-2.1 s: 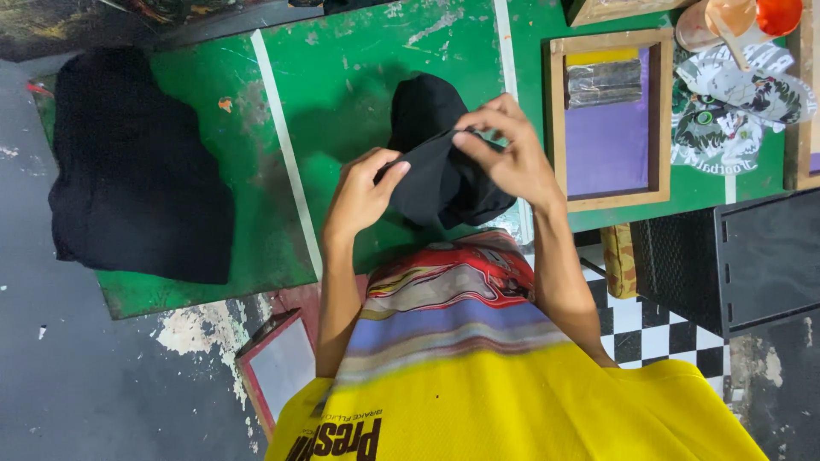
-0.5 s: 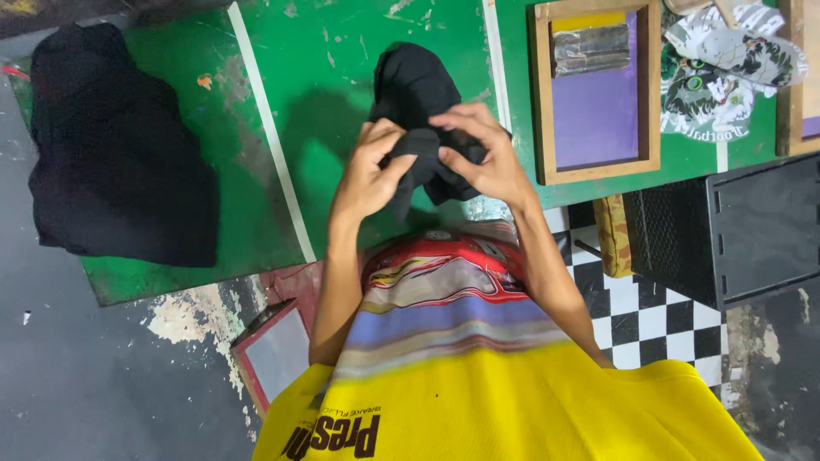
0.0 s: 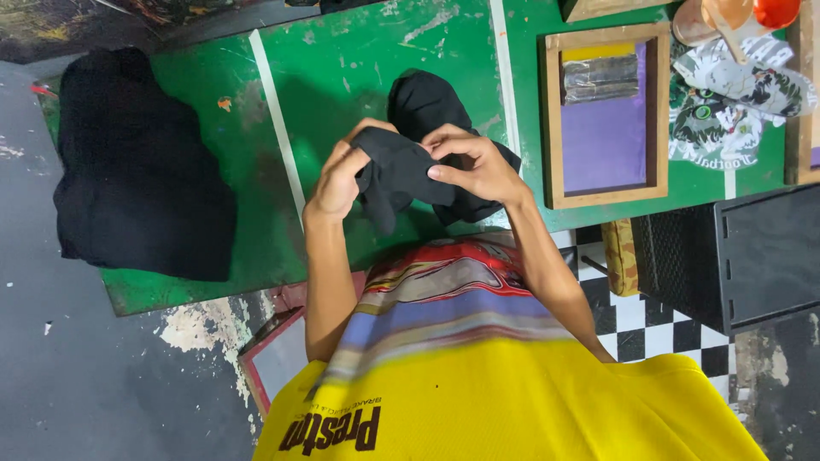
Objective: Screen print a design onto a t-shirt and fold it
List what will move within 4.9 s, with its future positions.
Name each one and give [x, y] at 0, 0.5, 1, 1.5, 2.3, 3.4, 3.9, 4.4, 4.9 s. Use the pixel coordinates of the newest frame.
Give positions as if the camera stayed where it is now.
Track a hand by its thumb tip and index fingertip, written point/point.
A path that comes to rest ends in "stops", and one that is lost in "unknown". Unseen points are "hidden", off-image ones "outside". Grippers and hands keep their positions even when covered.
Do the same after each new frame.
black t-shirt: [425, 156] [412, 151] [425, 154] [433, 149] [418, 150] [423, 140] [427, 140] stops
left hand: [372, 146]/[394, 131] [337, 118]/[349, 86] [394, 140]/[392, 119] [375, 159]/[370, 157] [397, 160]/[391, 149] [402, 169]/[403, 172] [392, 154]/[399, 156] [410, 163]/[409, 129] [406, 156]/[386, 150]
right hand: [425, 174]/[427, 165] [430, 152]/[427, 153] [417, 121]/[424, 132] [480, 86]/[492, 112] [407, 122]/[413, 116] [407, 168]/[403, 157] [435, 142]/[444, 130] [398, 158]/[394, 128] [407, 144]/[401, 139]

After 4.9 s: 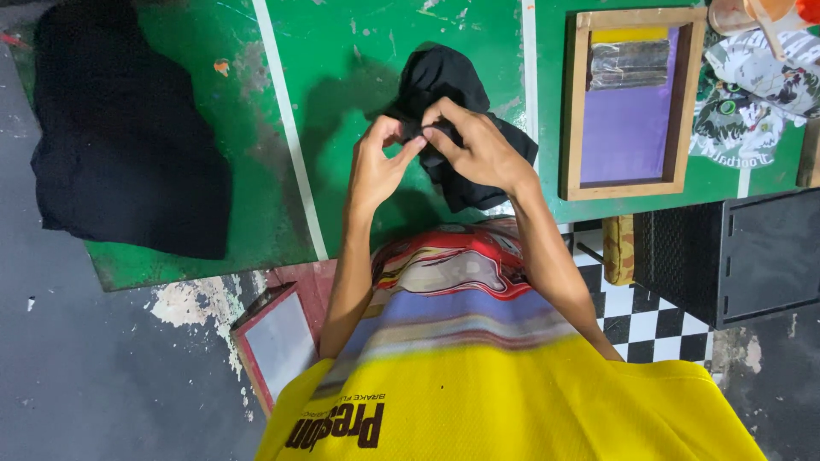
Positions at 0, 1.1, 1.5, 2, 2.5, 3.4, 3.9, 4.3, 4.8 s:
black t-shirt: [455, 125] [468, 132] [455, 128] [456, 130] [455, 127] [455, 134] [468, 136] stops
left hand: [423, 142]/[402, 134] [407, 139]/[404, 134] [417, 131]/[432, 138] [429, 146]/[441, 134] [441, 144]/[463, 134] [422, 137]/[432, 123] [392, 144]/[403, 124] [414, 142]/[416, 115] [426, 146]/[427, 102]
right hand: [429, 132]/[423, 127] [529, 57]/[534, 54] [446, 136]/[442, 118] [444, 153]/[448, 136] [455, 135]/[447, 130] [488, 138]/[479, 136] [534, 94]/[551, 79] [415, 162]/[420, 146] [436, 155]/[421, 151]

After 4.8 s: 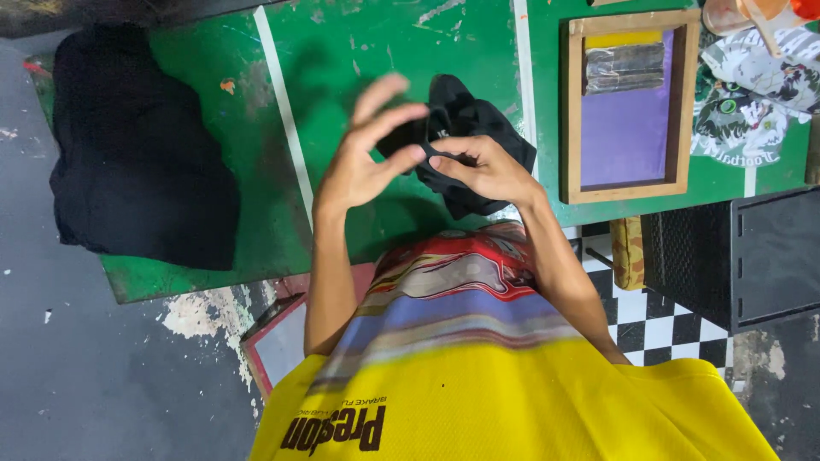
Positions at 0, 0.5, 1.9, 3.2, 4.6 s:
black t-shirt: [464, 138] [464, 145] [453, 145] [462, 146] [487, 139]
left hand: [422, 151]/[421, 108] [418, 166]/[423, 155] [431, 159]/[413, 158] [396, 135]/[402, 143] [443, 139]/[441, 123]
right hand: [433, 160]/[418, 156] [440, 184]/[446, 178] [446, 160]/[459, 81] [482, 115]/[482, 110] [511, 99]/[516, 93]

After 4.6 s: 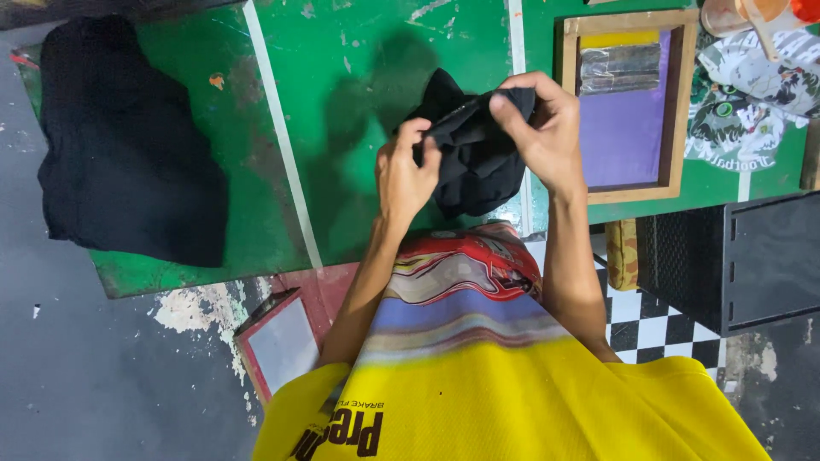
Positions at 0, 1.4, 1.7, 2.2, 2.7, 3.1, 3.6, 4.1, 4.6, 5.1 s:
black t-shirt: [471, 143] [402, 135] [400, 152] [421, 119] [437, 121] [437, 119] [436, 121] [438, 126] [435, 127] [432, 134]
left hand: [429, 142]/[427, 126] [333, 189]/[334, 184] [349, 195]/[365, 183] [327, 173]/[335, 156] [400, 181]/[397, 166] [380, 166]/[384, 177] [405, 174]/[406, 171] [380, 170]/[378, 175] [338, 176]/[331, 168] [321, 179]/[324, 173]
right hand: [494, 105]/[500, 98] [387, 218]/[389, 219] [412, 175]/[376, 196] [443, 151]/[430, 140] [429, 183]/[444, 190] [418, 170]/[434, 154] [412, 174]/[432, 150] [410, 165]/[445, 145] [443, 171]/[452, 161] [459, 204]/[463, 183]

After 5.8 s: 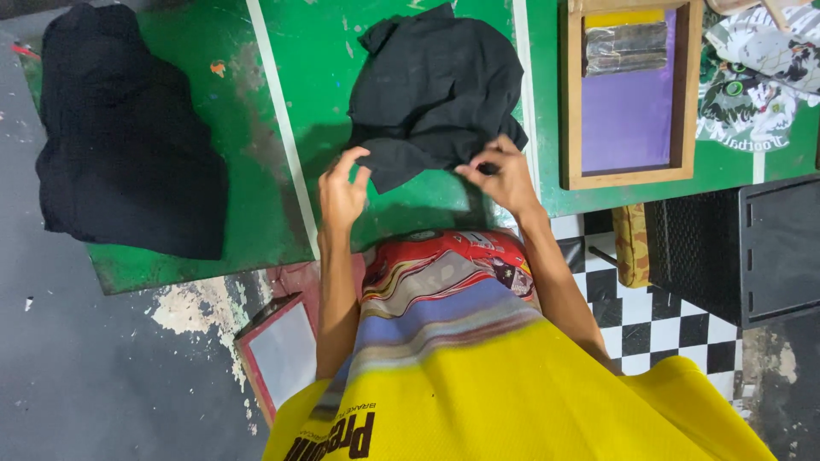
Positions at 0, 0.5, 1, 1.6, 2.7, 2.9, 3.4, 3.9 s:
black t-shirt: [436, 100] [431, 106] [435, 113] [438, 108] [433, 119] stops
left hand: [365, 169]/[369, 155] [359, 126]/[350, 136] [380, 127]/[384, 127] [398, 128]/[404, 125] [382, 171]/[375, 147] [437, 173]/[440, 147] [436, 176]/[437, 167] [403, 145]/[405, 125]
right hand: [463, 170]/[472, 164] [482, 109]/[456, 133] [410, 140]/[428, 131] [401, 140]/[415, 121] [453, 158]/[448, 148] [441, 172]/[435, 167] [448, 161]/[442, 152] [463, 145]/[460, 138]

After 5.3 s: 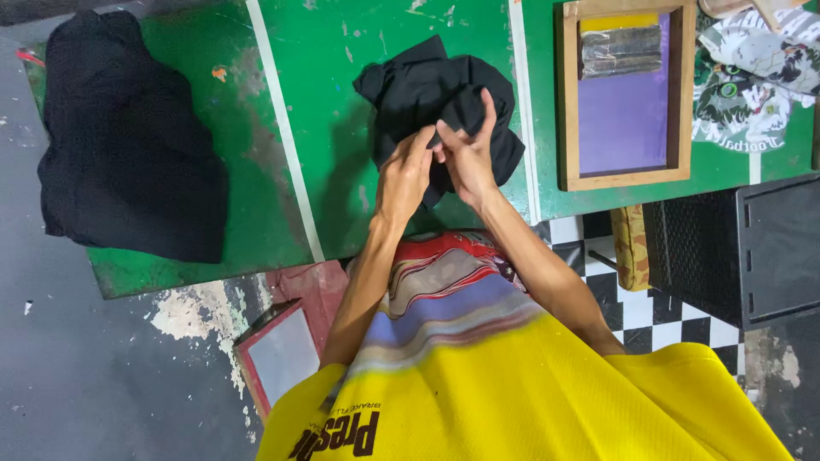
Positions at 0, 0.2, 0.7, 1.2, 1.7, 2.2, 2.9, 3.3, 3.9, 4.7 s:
black t-shirt: [438, 113] [436, 114] [431, 120] [423, 115] [415, 117] [416, 115] [410, 125] [402, 118] [402, 114] [397, 122]
left hand: [429, 147]/[435, 127] [422, 148]/[428, 135] [407, 141]/[407, 136] [354, 108]/[363, 117] [305, 106]/[314, 116] [360, 146]/[310, 108] [390, 202]/[382, 195] [416, 144]/[414, 137] [414, 140]/[397, 130] [305, 105]/[297, 101]
right hand: [440, 124]/[483, 94] [462, 111]/[482, 91] [452, 116]/[451, 78] [404, 153]/[411, 129] [430, 149]/[430, 133] [470, 135]/[465, 144] [469, 111]/[467, 102] [427, 145]/[432, 132] [405, 156]/[408, 138] [428, 152]/[428, 156]

